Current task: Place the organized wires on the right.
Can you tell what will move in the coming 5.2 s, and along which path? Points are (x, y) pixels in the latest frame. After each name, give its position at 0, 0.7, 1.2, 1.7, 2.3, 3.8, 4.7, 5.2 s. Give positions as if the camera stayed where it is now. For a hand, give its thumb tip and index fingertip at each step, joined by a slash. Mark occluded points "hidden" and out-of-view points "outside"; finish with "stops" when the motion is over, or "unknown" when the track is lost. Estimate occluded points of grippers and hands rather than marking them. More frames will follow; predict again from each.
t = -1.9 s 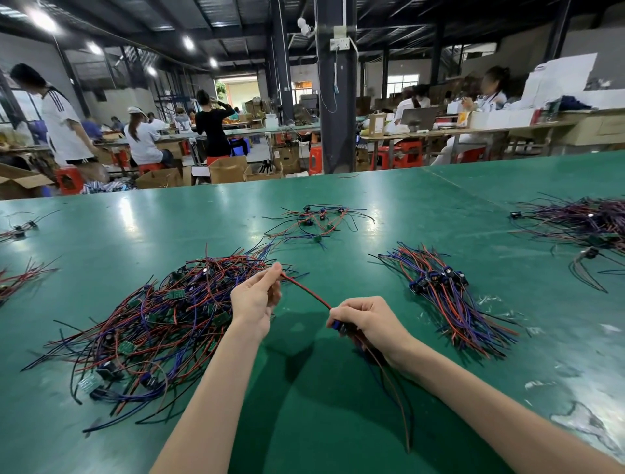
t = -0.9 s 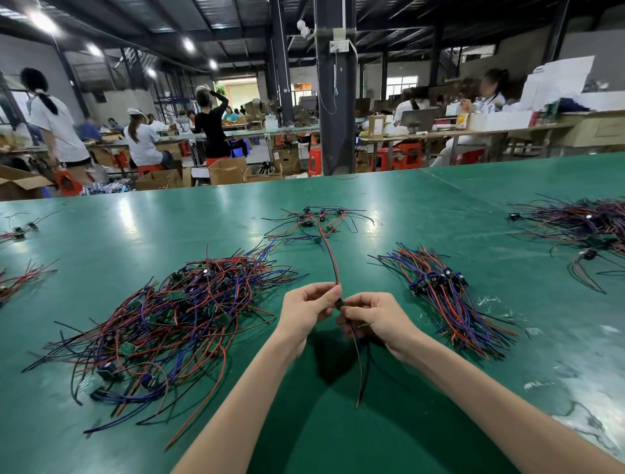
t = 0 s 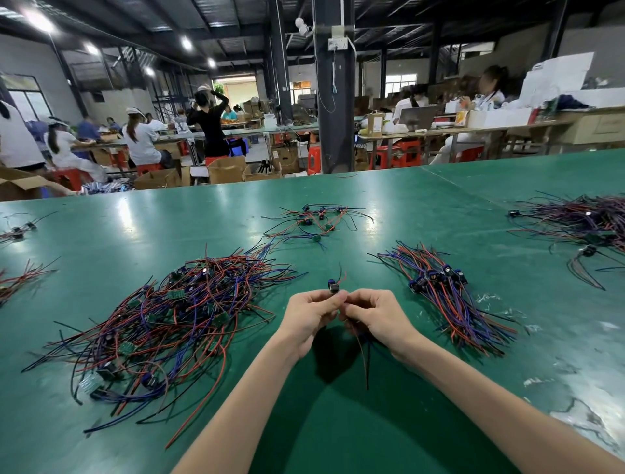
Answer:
small circuit module with red, blue and black wires: (334, 287) (330, 289) (327, 286) (313, 278) (299, 278) (306, 274) (308, 276) (297, 274)
left hand: (346, 297)/(349, 297) (346, 299)/(344, 302) (342, 293)/(339, 300) (326, 281)/(327, 289) (308, 279)/(310, 289) (320, 276)/(318, 285) (320, 278)/(319, 287) (310, 276)/(308, 283)
right hand: (338, 306)/(335, 306) (337, 309)/(335, 315) (332, 312)/(330, 320) (328, 313)/(330, 319) (315, 328)/(318, 342) (332, 297)/(322, 333) (322, 319)/(328, 332) (319, 332)/(333, 349)

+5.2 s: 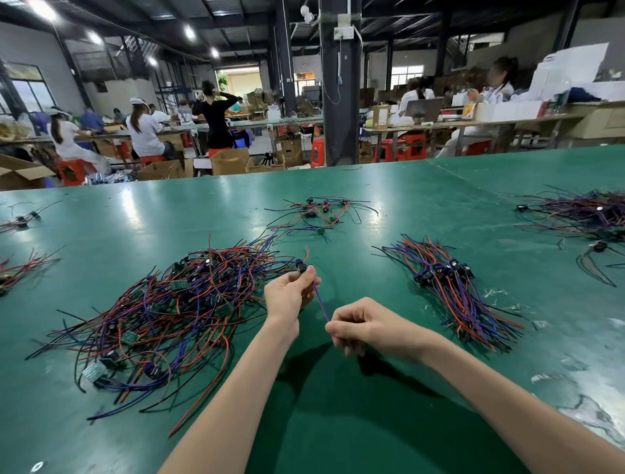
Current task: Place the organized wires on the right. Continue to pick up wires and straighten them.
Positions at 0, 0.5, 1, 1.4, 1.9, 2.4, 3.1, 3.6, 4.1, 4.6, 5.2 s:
small circuit module with red, blue and black wires: (301, 266) (298, 268) (330, 273) (327, 270) (294, 269) (333, 269) (441, 263) (453, 272) hidden hidden hidden
left hand: (314, 268)/(312, 275) (311, 266)/(307, 274) (345, 278)/(344, 289) (340, 274)/(339, 286) (306, 268)/(307, 274) (348, 273)/(348, 282) (337, 273)/(346, 278) (339, 280)/(347, 280) (339, 282)/(349, 280) (296, 277)/(303, 264) (227, 288)/(226, 272)
right hand: (323, 324)/(337, 341) (326, 337)/(336, 343) (337, 297)/(330, 312) (334, 299)/(335, 318) (317, 325)/(323, 343) (341, 294)/(341, 307) (445, 269)/(442, 276) (465, 284)/(463, 285) (426, 273)/(437, 250) (371, 277)/(377, 252) (344, 302)/(344, 282)

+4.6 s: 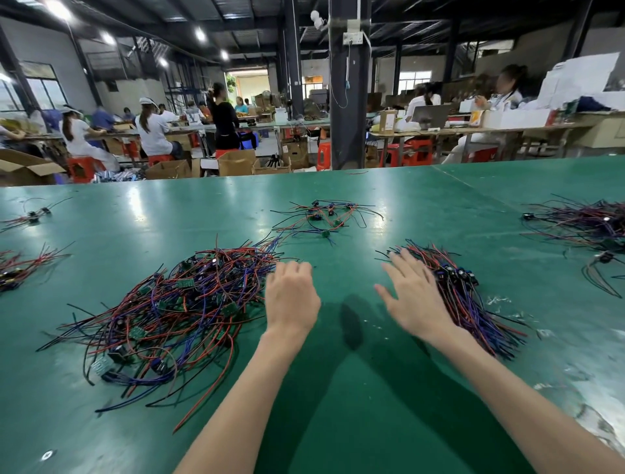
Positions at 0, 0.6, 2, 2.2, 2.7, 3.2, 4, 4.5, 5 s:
small circuit module with red, blue and black wires: hidden (216, 264) (337, 284) (344, 280) (355, 269) (348, 290) (349, 289) (355, 293) (361, 306)
left hand: (301, 279)/(308, 266) (233, 288)/(232, 272) (339, 272)/(336, 243) (341, 266)/(338, 240) (356, 281)/(356, 254) (346, 276)/(352, 273) (342, 274)/(339, 270) (347, 273)/(348, 270) (351, 279)/(353, 283)
right hand: (375, 281)/(381, 256) (348, 305)/(348, 285) (333, 298)/(329, 281) (338, 290)/(334, 278) (350, 279)/(351, 284) (347, 299)/(347, 297) (348, 297)/(355, 302) (347, 277)/(340, 293) (346, 290)/(344, 307)

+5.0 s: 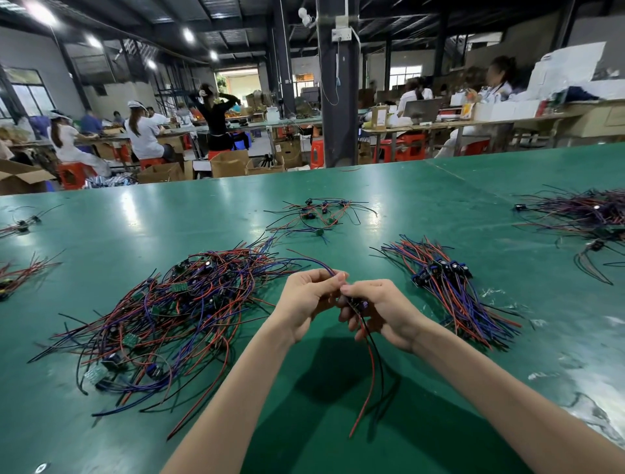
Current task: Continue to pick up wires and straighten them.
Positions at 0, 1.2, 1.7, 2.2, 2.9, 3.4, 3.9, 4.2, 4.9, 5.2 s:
small circuit module with red, blue and black wires: (355, 303) (346, 322) (347, 325) (351, 315) (349, 326) (355, 334) (358, 336) (357, 336) (361, 301) (339, 289)
left hand: (345, 276)/(346, 280) (296, 268)/(294, 281) (290, 267)/(288, 276) (281, 248)/(292, 268) (301, 268)/(298, 273) (297, 271)/(296, 282) (299, 272)/(296, 281) (299, 266)/(303, 279) (348, 277)/(352, 282) (324, 267)/(329, 271)
right hand: (340, 288)/(339, 305) (330, 311)/(336, 324) (330, 315)/(337, 328) (334, 302)/(340, 316) (331, 314)/(339, 326) (338, 328)/(349, 337) (338, 334)/(354, 337) (333, 330)/(352, 333) (348, 281)/(339, 297) (335, 304)/(333, 313)

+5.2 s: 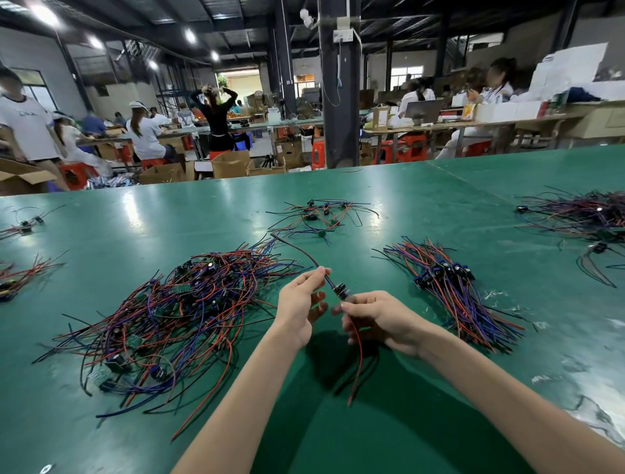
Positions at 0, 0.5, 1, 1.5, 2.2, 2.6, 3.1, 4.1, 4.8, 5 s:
small circuit module with red, blue and black wires: (342, 291) (342, 279) (341, 286) (310, 273) (304, 270) (324, 271) (321, 269) (303, 269) (345, 274) (373, 251)
left hand: (326, 269)/(332, 273) (351, 287)/(355, 292) (348, 293)/(349, 304) (311, 278)/(314, 290) (308, 272)/(310, 288) (331, 275)/(334, 288) (327, 275)/(332, 283) (311, 272)/(315, 279) (354, 282)/(358, 286) (355, 285)/(358, 287)
right hand: (338, 306)/(336, 315) (343, 299)/(337, 308) (342, 309)/(338, 316) (331, 326)/(333, 338) (330, 335)/(345, 356) (334, 298)/(333, 317) (331, 308)/(336, 315) (335, 332)/(332, 335) (350, 296)/(352, 299) (374, 274)/(376, 275)

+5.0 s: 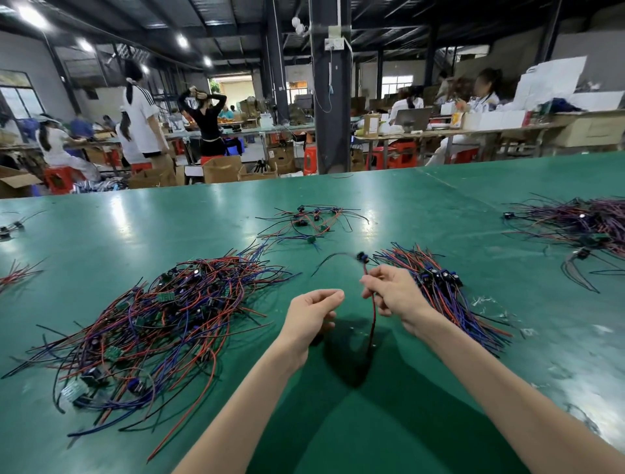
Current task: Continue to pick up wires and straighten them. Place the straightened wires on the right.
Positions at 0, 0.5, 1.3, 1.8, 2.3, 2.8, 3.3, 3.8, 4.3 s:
small circuit module with red, blue and black wires: (362, 258) (427, 279) hidden hidden hidden hidden hidden hidden hidden
small circuit module with curled wires: hidden hidden hidden (198, 274) (207, 230) (301, 279) (326, 307) (315, 230) (315, 230)
left hand: (344, 293)/(346, 294) (337, 301)/(345, 298) (236, 257)/(243, 248) (197, 269)/(199, 271) (208, 220)/(203, 219) (298, 264)/(300, 264) (319, 280)/(319, 281) (297, 295)/(306, 293) (263, 278)/(271, 258)
right hand: (363, 281)/(365, 282) (425, 299)/(426, 303) (378, 305)/(380, 294) (363, 302)/(353, 295) (363, 302)/(351, 296) (353, 306)/(337, 296) (324, 301)/(324, 308) (311, 216)/(318, 222) (351, 299)/(341, 290)

